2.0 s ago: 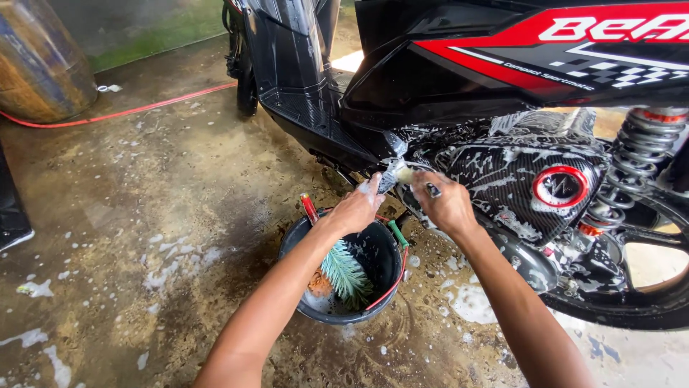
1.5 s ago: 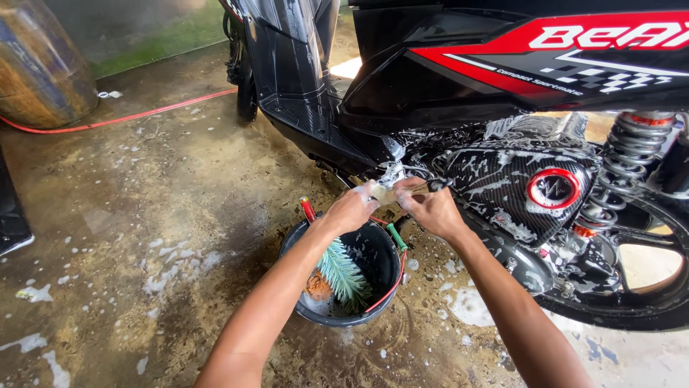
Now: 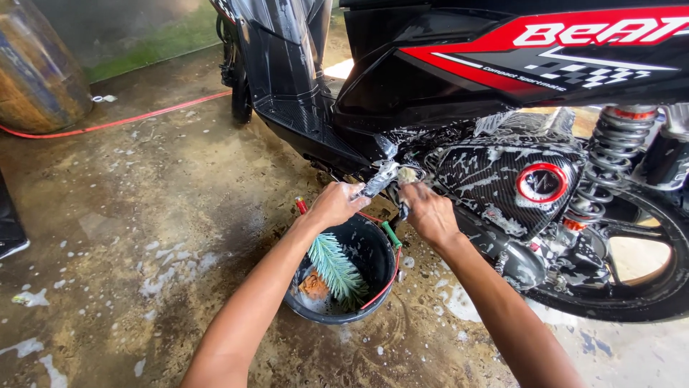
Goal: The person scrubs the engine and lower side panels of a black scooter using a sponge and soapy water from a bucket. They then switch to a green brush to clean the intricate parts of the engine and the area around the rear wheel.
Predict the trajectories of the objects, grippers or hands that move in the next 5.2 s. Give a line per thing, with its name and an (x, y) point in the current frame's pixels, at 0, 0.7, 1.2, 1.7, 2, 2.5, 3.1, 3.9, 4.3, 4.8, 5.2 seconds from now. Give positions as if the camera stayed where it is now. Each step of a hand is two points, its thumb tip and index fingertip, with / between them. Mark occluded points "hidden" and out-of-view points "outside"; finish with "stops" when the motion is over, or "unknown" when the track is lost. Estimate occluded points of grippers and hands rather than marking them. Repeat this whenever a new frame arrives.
small paintbrush with dark handle and pale bristles: (406, 191) (432, 170) (420, 167) (421, 167) (416, 161) (404, 156) (403, 159) (424, 147) (418, 154) (418, 158) (417, 164)
left hand: (365, 204)/(363, 188) (364, 205)/(362, 189) (376, 196)/(376, 178) (420, 179)/(424, 161) (421, 165)/(425, 159) (408, 163)/(413, 156) (407, 165)/(411, 155) (428, 154)/(432, 147) (421, 161)/(426, 152) (416, 165)/(425, 156) (420, 169)/(426, 161)
right hand: (410, 201)/(406, 190) (429, 171)/(428, 163) (426, 171)/(428, 168) (437, 172)/(426, 168) (453, 168)/(448, 164) (478, 164)/(498, 142) (471, 170)/(499, 136) (477, 173)/(502, 140) stops

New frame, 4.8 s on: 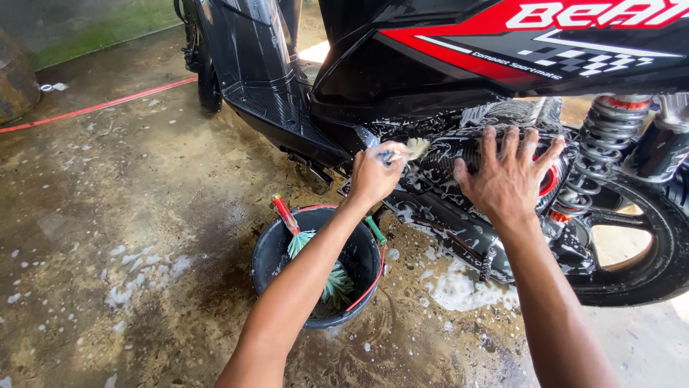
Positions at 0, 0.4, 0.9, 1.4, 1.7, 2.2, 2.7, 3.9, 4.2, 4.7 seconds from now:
small paintbrush with dark handle and pale bristles: (401, 153) (399, 160) (394, 155) (396, 156) (408, 165) (391, 189) (387, 185) (408, 203) (401, 196) (383, 192)
left hand: (399, 161)/(407, 151) (403, 165)/(409, 156) (392, 163)/(403, 152) (395, 162)/(404, 155) (410, 176)/(418, 168) (399, 195)/(399, 189) (393, 191)/(388, 187) (415, 201)/(415, 196) (410, 197)/(409, 190) (401, 193)/(400, 186)
right hand: (465, 164)/(492, 131) (464, 164)/(491, 131) (464, 166)/(491, 132) (462, 167)/(489, 132) (463, 167)/(490, 132) (462, 168)/(488, 132) (462, 167)/(489, 132) (469, 179)/(492, 137) stops

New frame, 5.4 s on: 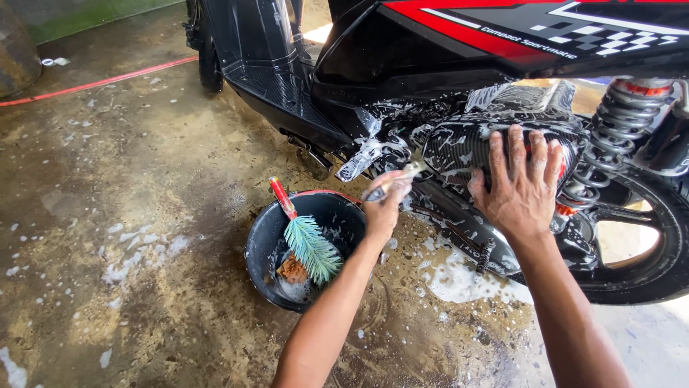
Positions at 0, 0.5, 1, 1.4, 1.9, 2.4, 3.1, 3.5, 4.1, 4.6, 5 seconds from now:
small paintbrush with dark handle and pale bristles: (393, 181) (378, 183) (384, 180) (391, 186) (398, 188) (387, 177) (391, 179) (408, 168) (414, 155) (410, 139) (406, 138)
left hand: (403, 183)/(400, 171) (388, 191)/(385, 180) (388, 190)/(388, 183) (393, 199)/(393, 186) (400, 197)/(402, 183) (401, 179)/(398, 170) (403, 181)/(399, 177) (416, 184)/(416, 174) (420, 167)/(423, 156) (415, 149)/(415, 134) (412, 144)/(413, 135)

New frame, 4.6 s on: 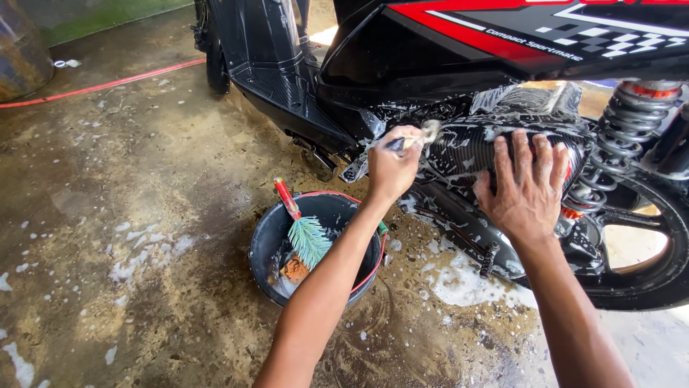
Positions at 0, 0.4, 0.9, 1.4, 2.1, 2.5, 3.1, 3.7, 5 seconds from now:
small paintbrush with dark handle and pale bristles: (412, 138) (409, 137) (419, 151) (405, 180) (402, 178) (393, 177) (421, 195) (424, 198) (400, 177)
left hand: (418, 148)/(418, 133) (415, 144)/(416, 134) (419, 167)/(424, 155) (412, 188)/(411, 178) (410, 185)/(407, 177) (404, 179)/(402, 173) (426, 195)/(428, 190) (429, 196)/(429, 190) (406, 176)/(404, 168)
right hand: (483, 172)/(502, 136) (481, 172)/(500, 136) (481, 173)/(500, 137) (479, 173)/(499, 136) (482, 171)/(501, 135) (483, 175)/(504, 136) (511, 171)/(516, 138) (503, 204)/(552, 157) (508, 208)/(563, 167)

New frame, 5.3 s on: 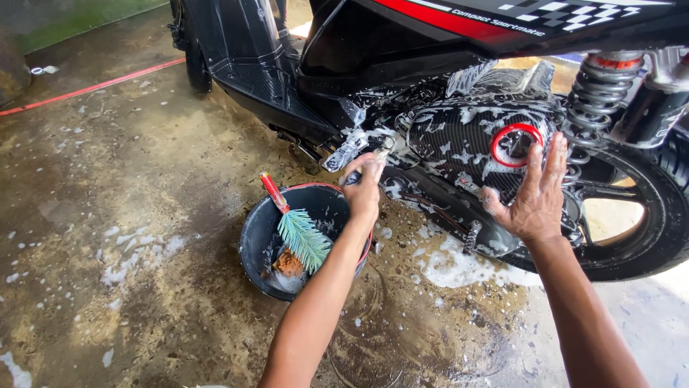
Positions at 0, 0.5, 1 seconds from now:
small paintbrush with dark handle and pale bristles: (368, 165) (388, 169) (405, 179)
left hand: (385, 162)/(385, 165) (398, 169)/(394, 171) (411, 177)/(410, 174)

